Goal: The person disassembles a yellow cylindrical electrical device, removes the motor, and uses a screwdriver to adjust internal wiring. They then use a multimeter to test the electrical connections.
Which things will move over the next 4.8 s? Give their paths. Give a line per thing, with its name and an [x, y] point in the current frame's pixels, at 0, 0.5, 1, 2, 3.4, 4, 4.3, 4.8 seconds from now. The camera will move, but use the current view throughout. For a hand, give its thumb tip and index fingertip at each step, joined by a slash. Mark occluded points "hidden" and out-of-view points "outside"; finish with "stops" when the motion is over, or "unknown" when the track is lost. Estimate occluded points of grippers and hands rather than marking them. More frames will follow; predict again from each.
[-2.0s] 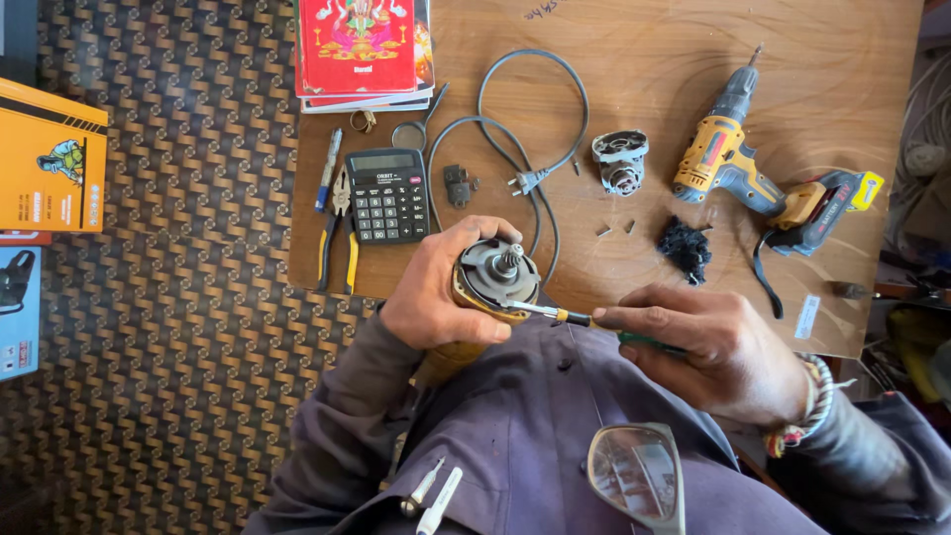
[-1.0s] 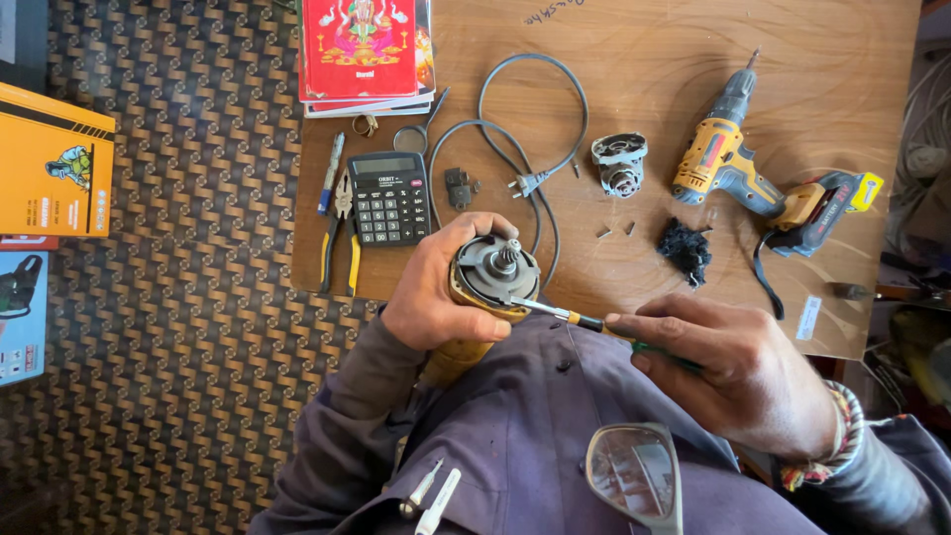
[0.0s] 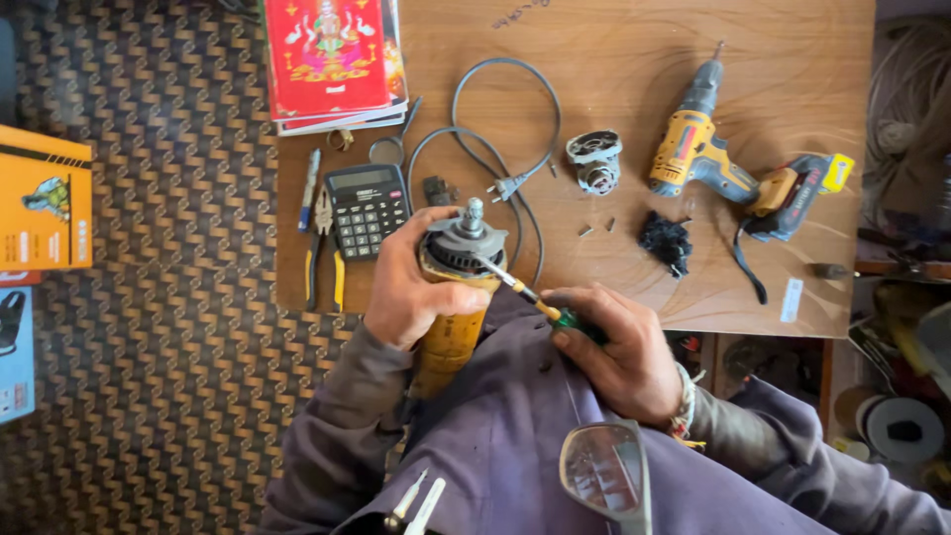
yellow angle grinder body: [449, 320] [459, 318] [493, 321] [488, 227] [525, 229] stops
yellow grinder rear cover: [434, 372] [439, 374] [455, 382] hidden [470, 275] stops
motor armature with black fan: [465, 244] [482, 248] [548, 281] [783, 239] [750, 260] [727, 255] [728, 256] [697, 255]
green-handled screwdriver: [550, 312] [572, 236] [578, 222] stops
left hand: [475, 297]/[473, 220] [481, 301]/[489, 228] [542, 334]/[539, 245] [510, 237]/[491, 180] [577, 265]/[587, 272] [582, 290]/[575, 253] [582, 298]/[570, 257] [573, 294]/[568, 256]
right hand: [559, 338]/[549, 296] [580, 261]/[577, 231] [535, 321]/[539, 241] [935, 232]/[826, 169] [811, 230]/[750, 179] [777, 232]/[731, 181] [777, 235]/[714, 182] [752, 217]/[678, 191]

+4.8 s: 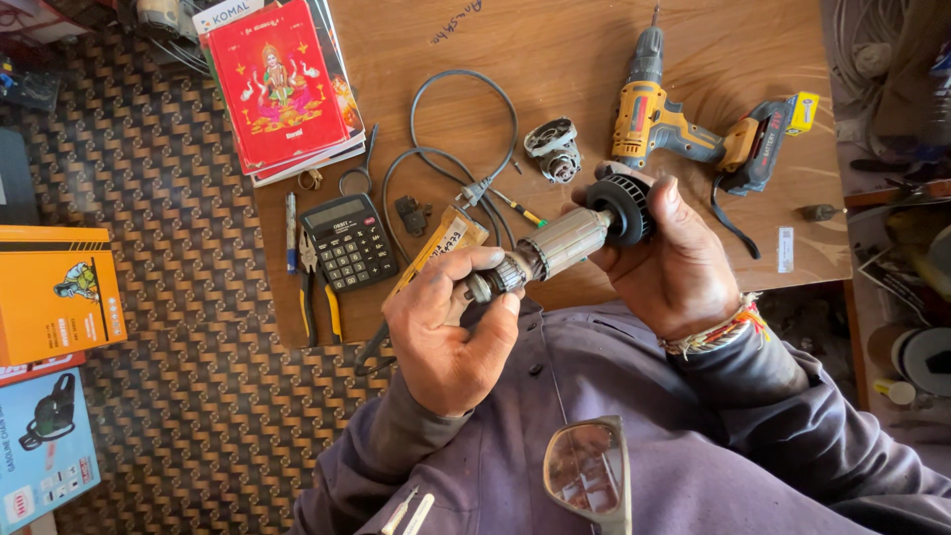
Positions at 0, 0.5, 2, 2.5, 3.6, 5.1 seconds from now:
yellow angle grinder body: [450, 238] [450, 238] [450, 238] [450, 238] [377, 258] [287, 199]
yellow grinder rear cover: [404, 290] [404, 290] [404, 290] [404, 290] [387, 331] [352, 238]
motor armature with black fan: [565, 241] [559, 244] [447, 160] [455, 128] [448, 133] [448, 133]
yellow cordless drill: [655, 120] [655, 120] [655, 120] [655, 120] [655, 120] [676, 124]
left hand: [509, 293]/[496, 257] [503, 287]/[492, 256] [418, 182]/[437, 191] [434, 141]/[436, 146] [415, 301]/[387, 261] [317, 190]/[359, 172]
right hand: [677, 185]/[609, 172] [664, 191]/[604, 193] [628, 235]/[624, 183] [663, 329]/[681, 307] [553, 281]/[557, 254] [707, 138]/[733, 88]

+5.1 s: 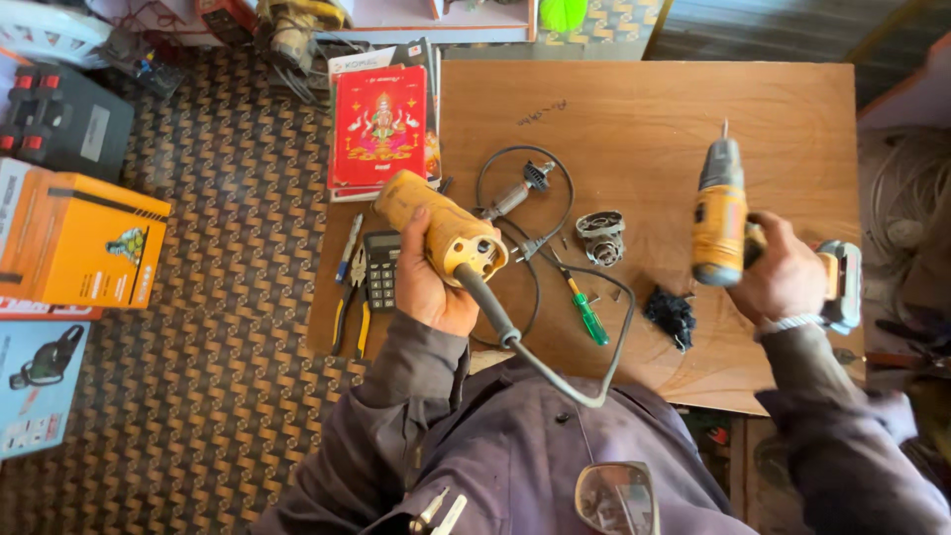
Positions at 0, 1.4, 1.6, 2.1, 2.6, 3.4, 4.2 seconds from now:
yellow angle grinder body: [419, 208] [458, 191] [452, 193] [452, 191] [447, 179] [457, 184] [421, 202]
yellow grinder rear cover: [467, 250] [515, 246] [511, 247] [512, 246] [508, 238] [514, 241] [506, 262]
yellow cordless drill: [725, 230] [664, 391] [655, 391] [671, 388] [663, 402] [781, 297] [713, 239]
left hand: [414, 210]/[449, 205] [472, 204]/[493, 206] [469, 208]/[483, 206] [469, 205]/[484, 202] [468, 199]/[488, 200] [472, 202]/[489, 200] [477, 238]/[446, 222]
right hand: [751, 249]/[782, 211] [650, 425]/[667, 351] [643, 419]/[656, 343] [646, 423]/[656, 345] [666, 404]/[655, 353] [741, 337]/[787, 281] [573, 303]/[569, 309]

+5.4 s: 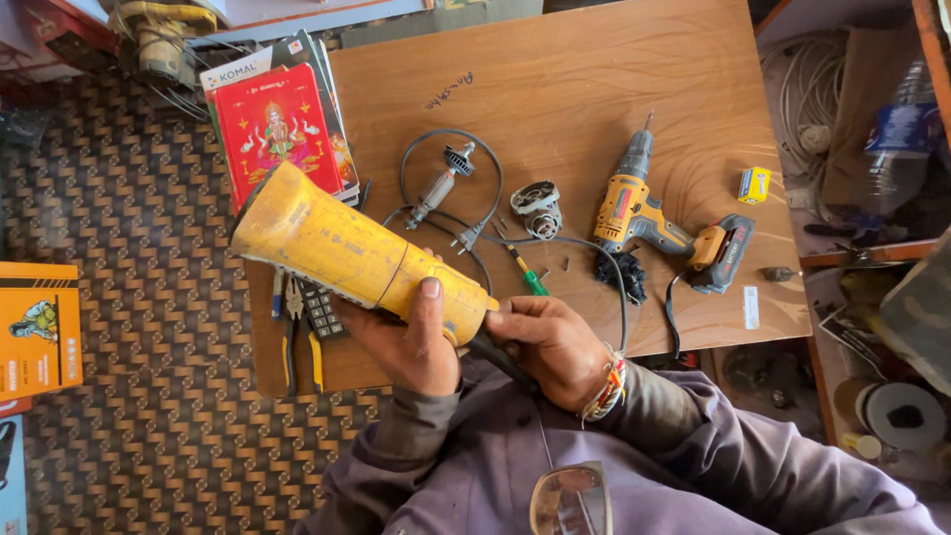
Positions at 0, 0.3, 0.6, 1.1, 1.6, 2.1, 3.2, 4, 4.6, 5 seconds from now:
yellow angle grinder body: [324, 241] [328, 240] [325, 239] [352, 234] [331, 280] [353, 282] [347, 280] [309, 249] [305, 240] [318, 227]
yellow grinder rear cover: [444, 297] [444, 300] [440, 299] [460, 303] [421, 322] [438, 323] [435, 325] [385, 294] [362, 275] [386, 265]
yellow cordless drill: [635, 213] [635, 213] [635, 213] [635, 213] [635, 213] [635, 213] [635, 213] [635, 213] [665, 186] [663, 390]
left hand: [425, 283]/[346, 254] [424, 286]/[346, 255] [421, 280]/[351, 254] [439, 285]/[382, 250] [358, 300]/[373, 272] [381, 297]/[396, 279] [380, 297]/[402, 281] [304, 271]/[348, 249] [294, 262]/[347, 232] [314, 248]/[364, 216]
right hand: [491, 317]/[492, 326] [493, 337]/[494, 339] [505, 345]/[498, 331] [504, 342]/[525, 347] [559, 277]/[570, 277] [652, 264]/[643, 256] [587, 456]/[563, 419] [641, 193]/[643, 162] [655, 228]/[685, 182] [618, 424]/[617, 363]

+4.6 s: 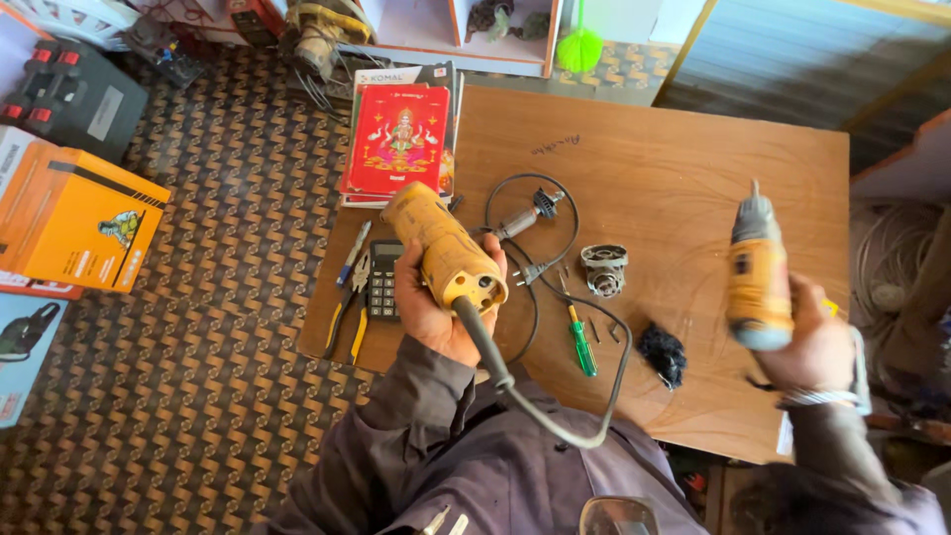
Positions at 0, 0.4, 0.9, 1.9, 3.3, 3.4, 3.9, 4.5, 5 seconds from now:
yellow angle grinder body: [426, 227] [441, 220] [461, 219] [435, 209] [428, 190] [422, 194] [418, 209] [479, 209] [486, 225]
yellow grinder rear cover: [462, 273] [485, 272] [500, 278] [491, 275] [478, 256] [474, 259] [487, 290] [558, 306] [574, 328]
yellow cordless drill: [761, 282] [726, 467] [672, 464] [637, 445] [703, 470] [731, 424] [688, 284] stops
left hand: [412, 243]/[462, 232] [432, 236]/[481, 223] [447, 240]/[499, 227] [441, 243]/[488, 234] [428, 223]/[471, 209] [423, 225]/[468, 212] [437, 266]/[474, 238] [520, 297]/[523, 236] [543, 332]/[533, 247]
right hand: [733, 321]/[775, 287] [664, 492]/[680, 430] [639, 481]/[654, 438] [626, 476]/[633, 433] [667, 489]/[677, 425] [706, 471]/[706, 407] [698, 312]/[710, 275] [571, 344]/[561, 352] [585, 351]/[559, 337]

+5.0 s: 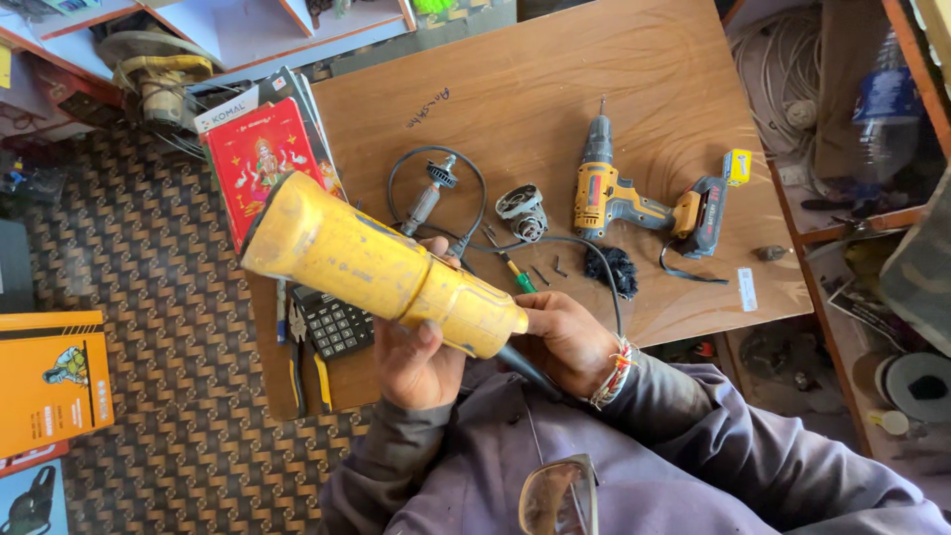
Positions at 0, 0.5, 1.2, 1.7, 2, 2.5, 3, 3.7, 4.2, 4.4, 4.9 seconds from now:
yellow angle grinder body: [334, 248] [350, 273] [281, 271] [327, 284] [256, 250] [240, 222] [151, 287] [226, 303] [293, 311] [294, 321] [282, 342]
yellow grinder rear cover: [468, 311] [479, 321] [429, 316] [450, 320] [483, 319] [481, 347] [573, 338] [463, 381] [461, 385] hidden hidden
left hand: [431, 333]/[403, 244] [451, 347]/[398, 258] [360, 327]/[354, 255] [386, 318]/[373, 268] [302, 291]/[324, 231] [263, 269]/[302, 211] [175, 341]/[228, 253] [302, 354]/[296, 270] [334, 366]/[361, 275] [322, 384]/[353, 283] [316, 413]/[345, 300]
right hand: [506, 316]/[481, 311] [512, 312]/[503, 299] [535, 329]/[516, 314] [531, 295]/[523, 266] [488, 366]/[481, 275] [500, 402]/[471, 324] [594, 360]/[570, 304] [508, 335]/[490, 293] [460, 344]/[471, 333] [469, 357]/[480, 356] [467, 386]/[458, 357]

